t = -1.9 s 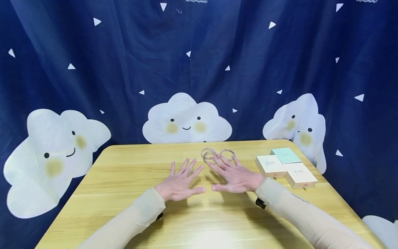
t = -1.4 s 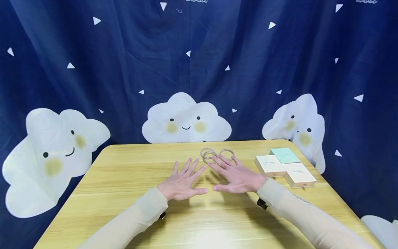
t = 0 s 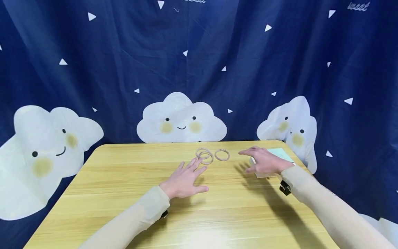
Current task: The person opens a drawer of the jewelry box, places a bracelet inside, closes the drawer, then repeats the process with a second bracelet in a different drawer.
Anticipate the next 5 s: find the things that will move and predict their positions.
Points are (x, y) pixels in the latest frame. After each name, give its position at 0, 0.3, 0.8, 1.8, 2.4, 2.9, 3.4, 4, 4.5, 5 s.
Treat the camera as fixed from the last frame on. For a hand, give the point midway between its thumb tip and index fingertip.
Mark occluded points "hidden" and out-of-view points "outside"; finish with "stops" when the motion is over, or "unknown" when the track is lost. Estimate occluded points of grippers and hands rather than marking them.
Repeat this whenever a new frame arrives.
white jewelry box with sliding drawer: (265, 168) (265, 168) (265, 168) (265, 166) (265, 166) (261, 166) (256, 164) (245, 165) (234, 168) (225, 170)
right hand: (240, 163) (246, 162) (253, 163) (258, 164) (258, 165) (258, 163) (253, 161) (241, 163) (230, 166) (221, 169)

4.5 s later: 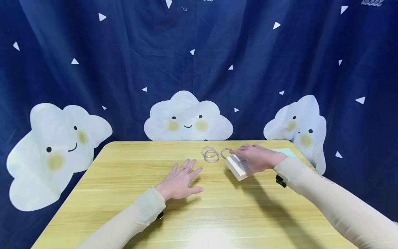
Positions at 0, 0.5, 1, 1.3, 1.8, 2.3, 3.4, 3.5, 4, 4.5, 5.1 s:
white jewelry box with sliding drawer: (240, 167) (230, 168) (222, 172) (216, 175) (212, 178) (211, 178) (211, 177) (211, 177) (209, 177) stops
right hand: (236, 165) (227, 167) (218, 170) (213, 173) (208, 177) (207, 177) (207, 175) (206, 175) stops

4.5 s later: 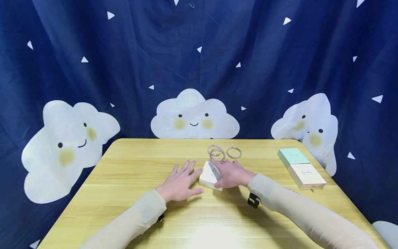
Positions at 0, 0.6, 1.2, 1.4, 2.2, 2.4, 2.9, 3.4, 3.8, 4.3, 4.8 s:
white jewelry box with sliding drawer: (213, 176) (212, 175) (212, 175) (211, 175) (199, 174) (197, 174) (193, 173) (191, 173) stops
right hand: (211, 173) (209, 174) (212, 174) (211, 174) (199, 173) (197, 172) (193, 170) (190, 168) (189, 166) (191, 169) (192, 168)

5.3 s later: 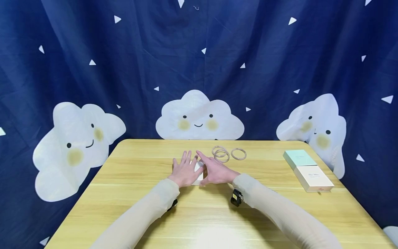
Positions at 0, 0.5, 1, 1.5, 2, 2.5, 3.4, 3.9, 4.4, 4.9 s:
right hand: (196, 168) (200, 169) (210, 170) (214, 173) (211, 175) (207, 174) stops

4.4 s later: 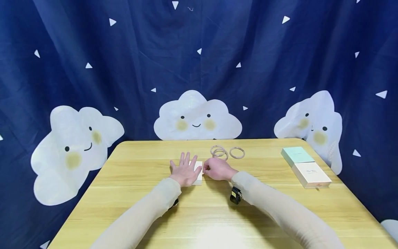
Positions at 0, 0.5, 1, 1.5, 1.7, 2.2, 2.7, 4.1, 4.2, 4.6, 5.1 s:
right hand: (203, 174) (204, 173) (206, 173) (208, 173) (209, 173) (211, 173) (213, 173) (218, 173) (219, 172) (218, 173) (220, 165)

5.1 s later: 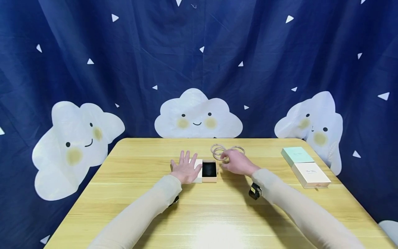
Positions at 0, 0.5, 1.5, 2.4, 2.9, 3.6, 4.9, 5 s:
silver bangle bracelet: (220, 154) (220, 154) (220, 154) (220, 154) (220, 153) (221, 154) (215, 162) (215, 163)
right hand: (221, 164) (218, 157) (217, 155) (217, 153) (217, 152) (216, 152) (211, 161) (211, 162)

